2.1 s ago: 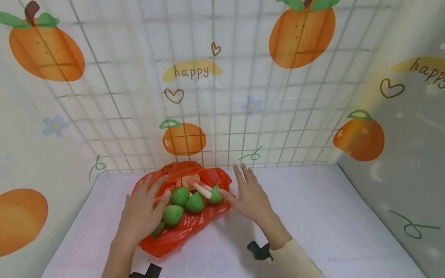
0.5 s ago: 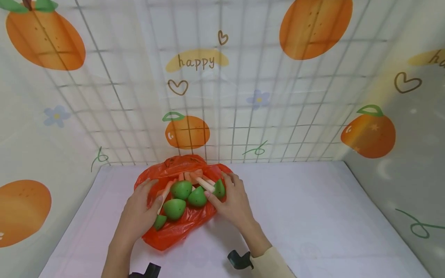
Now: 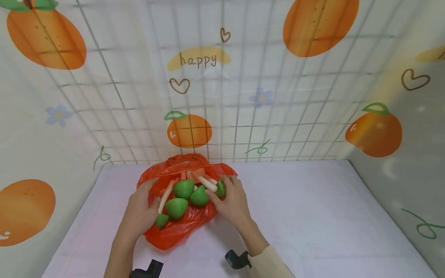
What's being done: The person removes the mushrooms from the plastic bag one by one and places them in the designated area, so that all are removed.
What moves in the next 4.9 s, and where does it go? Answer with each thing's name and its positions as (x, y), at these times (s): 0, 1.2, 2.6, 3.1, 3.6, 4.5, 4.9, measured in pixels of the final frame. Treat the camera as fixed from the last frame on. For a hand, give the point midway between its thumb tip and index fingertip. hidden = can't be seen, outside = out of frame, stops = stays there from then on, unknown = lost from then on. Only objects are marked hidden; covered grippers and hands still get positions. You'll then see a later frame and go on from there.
right hand: (227, 181) (225, 182) (228, 177) (229, 177) (230, 176) stops

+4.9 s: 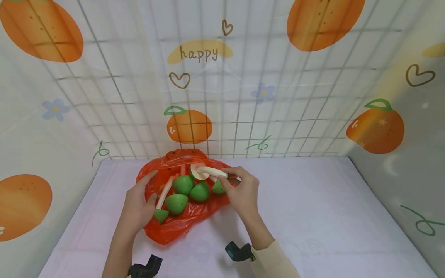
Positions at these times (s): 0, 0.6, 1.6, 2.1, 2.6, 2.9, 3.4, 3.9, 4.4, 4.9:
green-capped toy mushroom: (207, 171) (207, 171) (209, 170) (226, 158) (245, 154) (250, 157) (255, 166) (258, 170) (260, 173) (261, 174)
right hand: (234, 172) (236, 171) (241, 170) (259, 161) (277, 158) (281, 161) (284, 167) (291, 172) (294, 179) (294, 182)

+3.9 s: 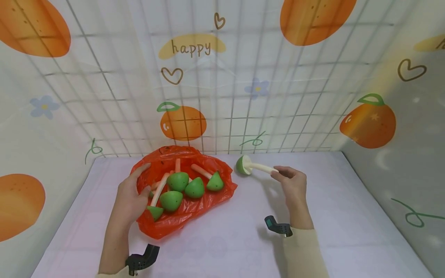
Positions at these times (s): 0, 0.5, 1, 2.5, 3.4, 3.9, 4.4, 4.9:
green-capped toy mushroom: (252, 166) (255, 169) (256, 170) (255, 176) stops
right hand: (285, 168) (288, 175) (289, 178) (289, 180) (287, 169) (272, 164) (249, 167) (232, 174)

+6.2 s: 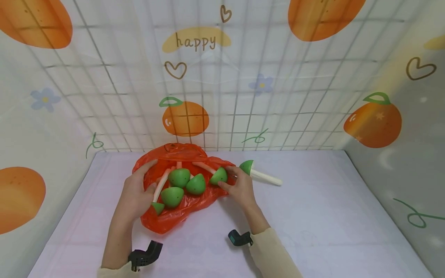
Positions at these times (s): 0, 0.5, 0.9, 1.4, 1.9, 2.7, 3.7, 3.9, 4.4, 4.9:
green-capped toy mushroom: (214, 172) (214, 172) (213, 172) (214, 172) (214, 169) (217, 168) (257, 156) (264, 157) (277, 162) (284, 166)
right hand: (236, 173) (234, 173) (234, 173) (234, 172) (234, 170) (238, 167) (280, 158) (287, 158) (299, 162) (304, 166)

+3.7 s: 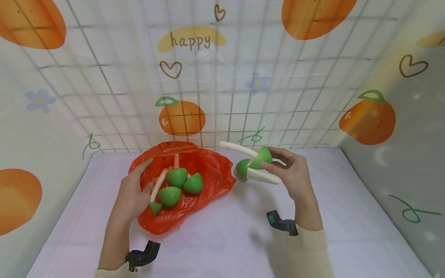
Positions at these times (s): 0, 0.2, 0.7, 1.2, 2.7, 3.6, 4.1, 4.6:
green-capped toy mushroom: (253, 154) (261, 155) (274, 160) (280, 164) (282, 174) (283, 178) (278, 179) (278, 179)
right hand: (276, 156) (283, 156) (295, 160) (301, 164) (302, 173) (301, 174) (303, 172) (301, 163)

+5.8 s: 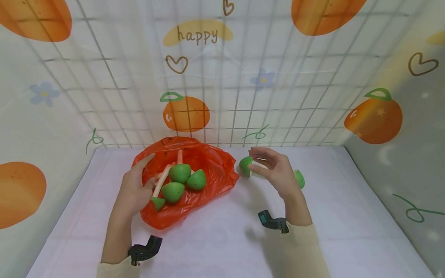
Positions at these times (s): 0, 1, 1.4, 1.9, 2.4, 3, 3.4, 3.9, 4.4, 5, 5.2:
green-capped toy mushroom: (180, 169) (180, 169) (180, 169) (180, 169) (180, 169) (179, 169) (179, 169) (179, 169) (183, 172) (194, 175) (198, 175)
right hand: (263, 157) (217, 167) (205, 166) (200, 167) (197, 169) (197, 170) (196, 170) (198, 170) (203, 175) (216, 178) (220, 177)

